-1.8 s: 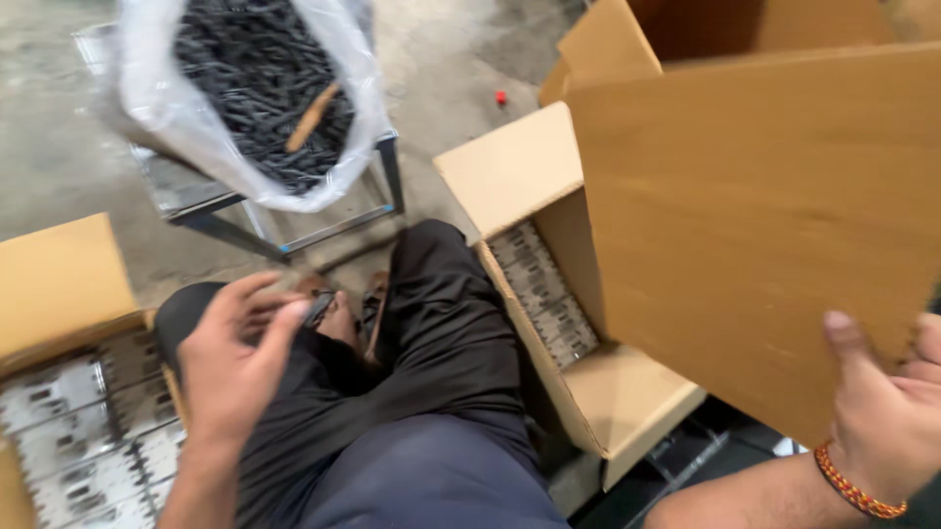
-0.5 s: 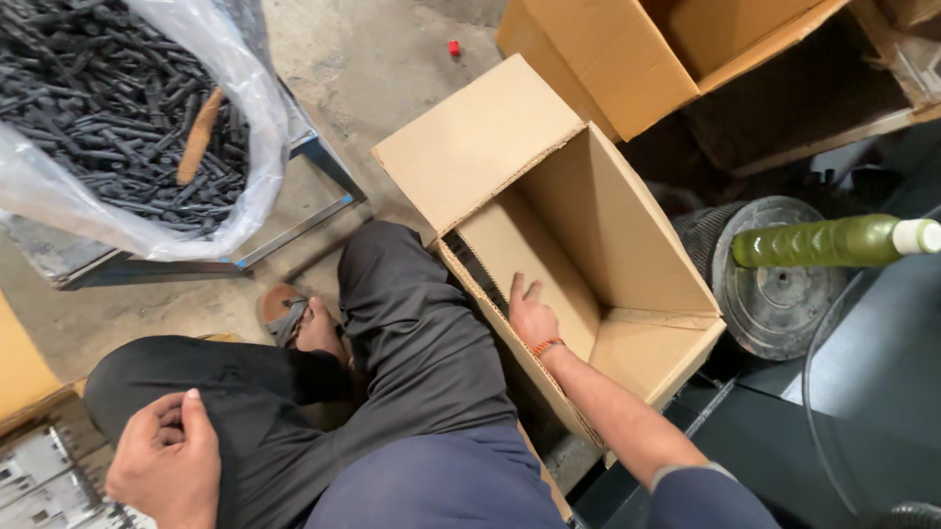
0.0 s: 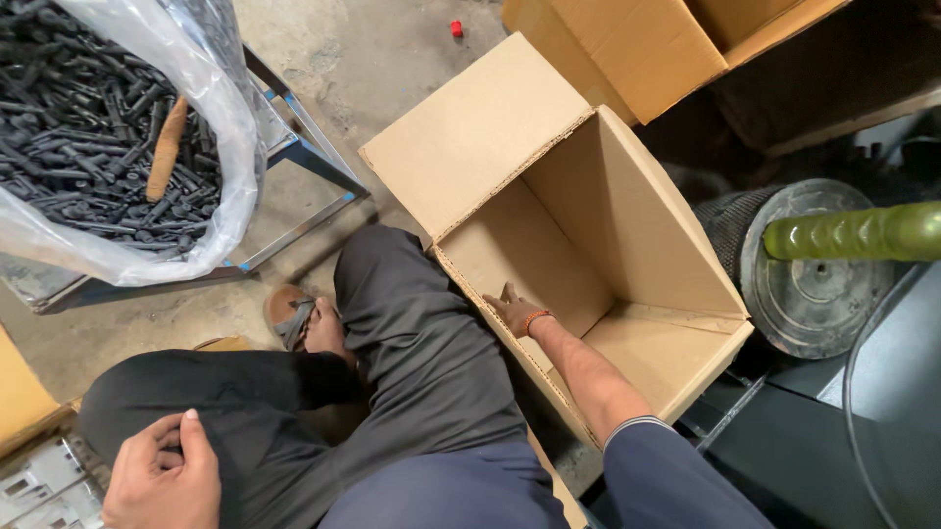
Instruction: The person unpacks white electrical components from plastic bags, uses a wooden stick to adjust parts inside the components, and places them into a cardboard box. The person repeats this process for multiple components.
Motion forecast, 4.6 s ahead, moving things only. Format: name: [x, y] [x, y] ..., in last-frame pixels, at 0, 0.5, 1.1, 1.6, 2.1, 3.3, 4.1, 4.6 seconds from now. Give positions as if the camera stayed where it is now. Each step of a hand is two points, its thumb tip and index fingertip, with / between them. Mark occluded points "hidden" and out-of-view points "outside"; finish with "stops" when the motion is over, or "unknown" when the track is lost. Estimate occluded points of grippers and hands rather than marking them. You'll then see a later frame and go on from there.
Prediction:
flat cardboard sheet: [529, 264] [544, 272] [552, 247] hidden hidden hidden hidden hidden
white electrical component in clear bag: outside outside outside outside [163, 515] outside outside outside
left hand: [189, 421]/[189, 428] [203, 422]/[199, 433] [162, 444]/[158, 449] [129, 482]/[125, 488] [202, 465]/[185, 490] [105, 528]/[119, 515] [116, 518]/[157, 486] [112, 523]/[140, 519]
right hand: [507, 325]/[481, 292] [472, 291]/[464, 269] [494, 237]/[492, 219] [379, 356]/[388, 345] [347, 374]/[359, 362] [255, 471]/[249, 471] [287, 453]/[286, 434] [287, 452]/[275, 427]

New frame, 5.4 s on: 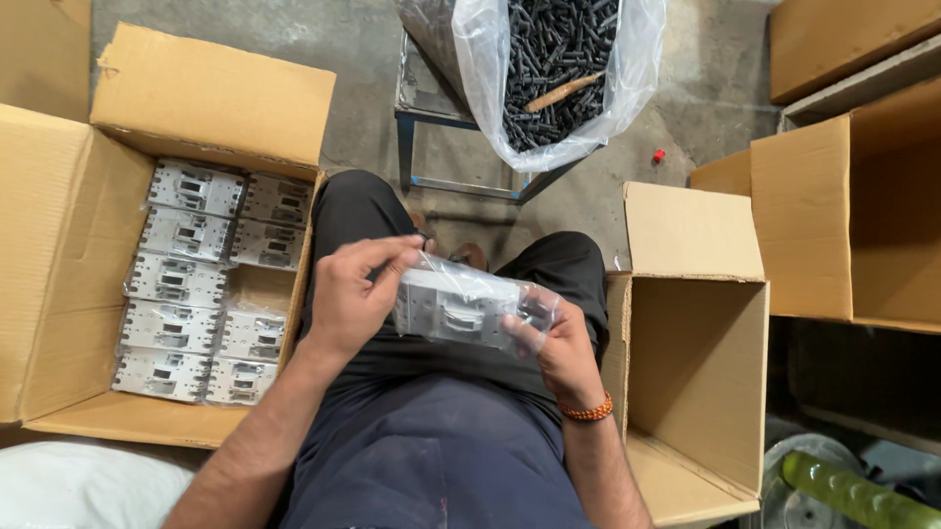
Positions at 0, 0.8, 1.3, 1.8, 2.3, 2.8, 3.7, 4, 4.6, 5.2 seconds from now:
white electrical component in clear bag: [460, 306] [461, 277] [465, 277] [468, 286] [453, 309] [453, 314] [481, 295] [440, 284] [387, 275] [381, 281]
left hand: [412, 251]/[415, 241] [399, 267]/[405, 264] [405, 271]/[407, 272] [377, 270]/[379, 272] [401, 256]/[400, 251] [407, 265]/[407, 255] [283, 217]/[292, 211] [426, 311]/[419, 244] [364, 276]/[411, 244] [362, 279]/[417, 264]
right hand: [503, 319]/[500, 292] [509, 296]/[513, 293] [516, 294]/[509, 290] [519, 300]/[510, 295] [507, 319]/[502, 296] [500, 323]/[499, 297] [531, 308]/[513, 295] [492, 299]/[473, 288] [529, 168]/[530, 161] [529, 81]/[530, 55]

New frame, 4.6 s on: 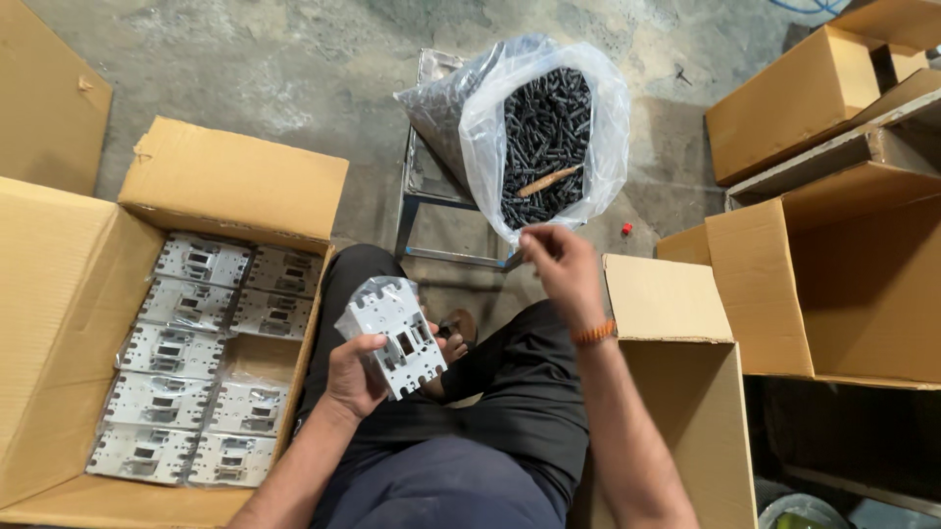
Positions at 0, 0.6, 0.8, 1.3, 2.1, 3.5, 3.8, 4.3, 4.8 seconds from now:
wooden-handled pointed tool: [547, 181] [547, 181] [547, 181] [547, 181] [547, 181] [559, 174] [509, 304] [452, 341] [440, 353]
small black plastic pin: hidden hidden hidden [445, 348] [417, 350] hidden hidden hidden hidden
left hand: [378, 339]/[417, 308] [375, 342]/[422, 326] [377, 343]/[423, 325] [378, 342]/[422, 323] [381, 343]/[417, 320] [379, 344]/[423, 326] [380, 340]/[422, 322] [374, 334]/[416, 316] [374, 335]/[413, 314]
right hand: [522, 240]/[522, 233] [517, 167]/[517, 146] [523, 172]/[526, 153] [457, 332]/[466, 337] [423, 350]/[433, 348] [552, 206]/[556, 206] [539, 293]/[536, 288] [464, 340]/[465, 325] [449, 357]/[450, 339]

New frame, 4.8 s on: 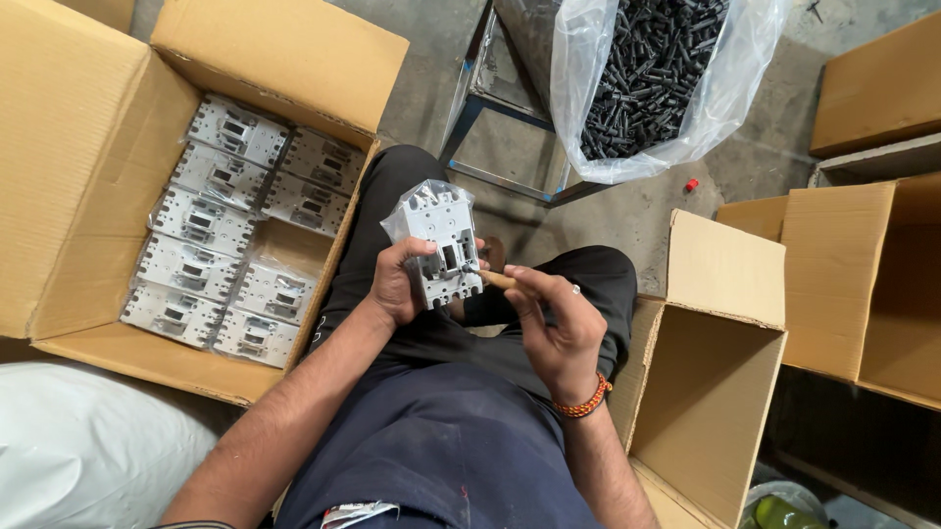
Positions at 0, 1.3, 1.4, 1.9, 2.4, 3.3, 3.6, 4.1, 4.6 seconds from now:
white electrical component in clear bag: [444, 248] [447, 243] [447, 242] [458, 238] [512, 240] [515, 253] [524, 257] [521, 249] [547, 272]
wooden-handled pointed tool: [509, 282] [609, 199] [636, 147] [641, 89] stops
left hand: [427, 244]/[470, 229] [432, 244]/[475, 231] [433, 239]/[470, 224] [409, 201]/[474, 199] [491, 225]/[461, 188] [478, 216]/[477, 196] [483, 223]/[483, 208] [520, 253]/[527, 233] [536, 257]/[539, 247]
right hand: [511, 286]/[517, 268] [619, 208]/[629, 212] [643, 171]/[652, 175] [527, 267]/[518, 247] [539, 288]/[547, 260] [523, 304]/[545, 284] [538, 292]/[549, 275] [534, 300]/[548, 277] [581, 291]/[586, 277]

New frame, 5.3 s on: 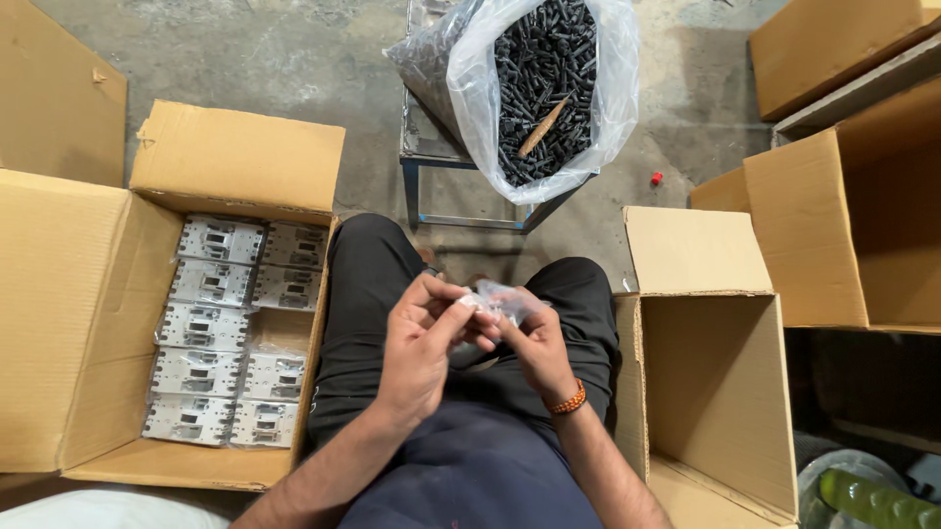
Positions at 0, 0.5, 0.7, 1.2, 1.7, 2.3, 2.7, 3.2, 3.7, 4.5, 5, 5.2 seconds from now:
white electrical component in clear bag: [482, 312] [445, 361] [439, 363] [506, 336] [668, 329] [636, 330] [632, 326] [627, 320] hidden hidden hidden hidden
white electrical component in clear bag: [273, 379] [273, 379] [273, 379] [273, 379] [273, 379] [273, 379] [273, 379] [273, 379] [273, 379] [257, 356] [335, 318] [387, 322]
left hand: [467, 303]/[465, 300] [465, 362]/[446, 328] [448, 353]/[436, 338] [426, 337]/[431, 323] [333, 287]/[323, 308] [326, 302]/[315, 323] [336, 292]/[328, 320] [349, 285]/[337, 299] [340, 288]/[341, 298] [270, 373]/[254, 359] [334, 315]/[333, 288] [379, 298]/[378, 279]
right hand: [491, 316]/[487, 306] [466, 314]/[453, 311] [458, 359]/[454, 330] [543, 328]/[533, 320] [694, 334]/[682, 334] [659, 311]/[658, 320] [616, 317]/[638, 322] [618, 316]/[626, 321] [693, 286]/[699, 282] [520, 302]/[522, 301] [419, 348]/[411, 305] [410, 344]/[406, 317]

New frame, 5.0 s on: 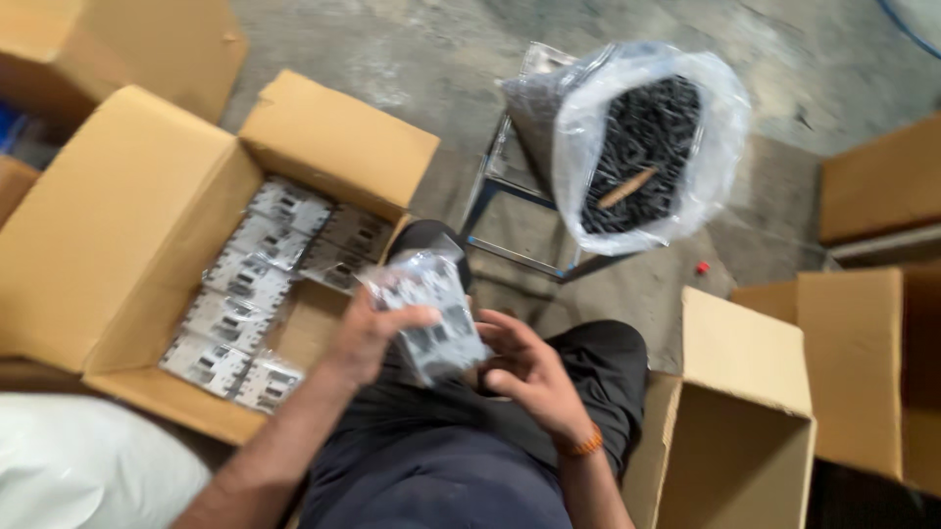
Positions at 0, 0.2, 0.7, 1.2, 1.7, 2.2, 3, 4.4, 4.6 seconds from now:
white electrical component in clear bag: [429, 319] [472, 336] [540, 315] [504, 325] [495, 332] [497, 335] [508, 351] [522, 339] [482, 328]
left hand: [427, 315]/[429, 288] [472, 311]/[473, 292] [462, 307]/[457, 281] [461, 303]/[474, 300] [455, 299]/[462, 303] [459, 301]/[463, 308] [468, 305]/[486, 321] [456, 315]/[473, 299] [484, 348]/[504, 312]
right hand: [493, 370]/[490, 325] [484, 364]/[482, 335] [544, 344]/[538, 322] [564, 353]/[563, 340] [604, 359]/[604, 347] [573, 361]/[557, 348] [552, 377]/[545, 347] [566, 367]/[544, 351] [526, 360]/[508, 345]

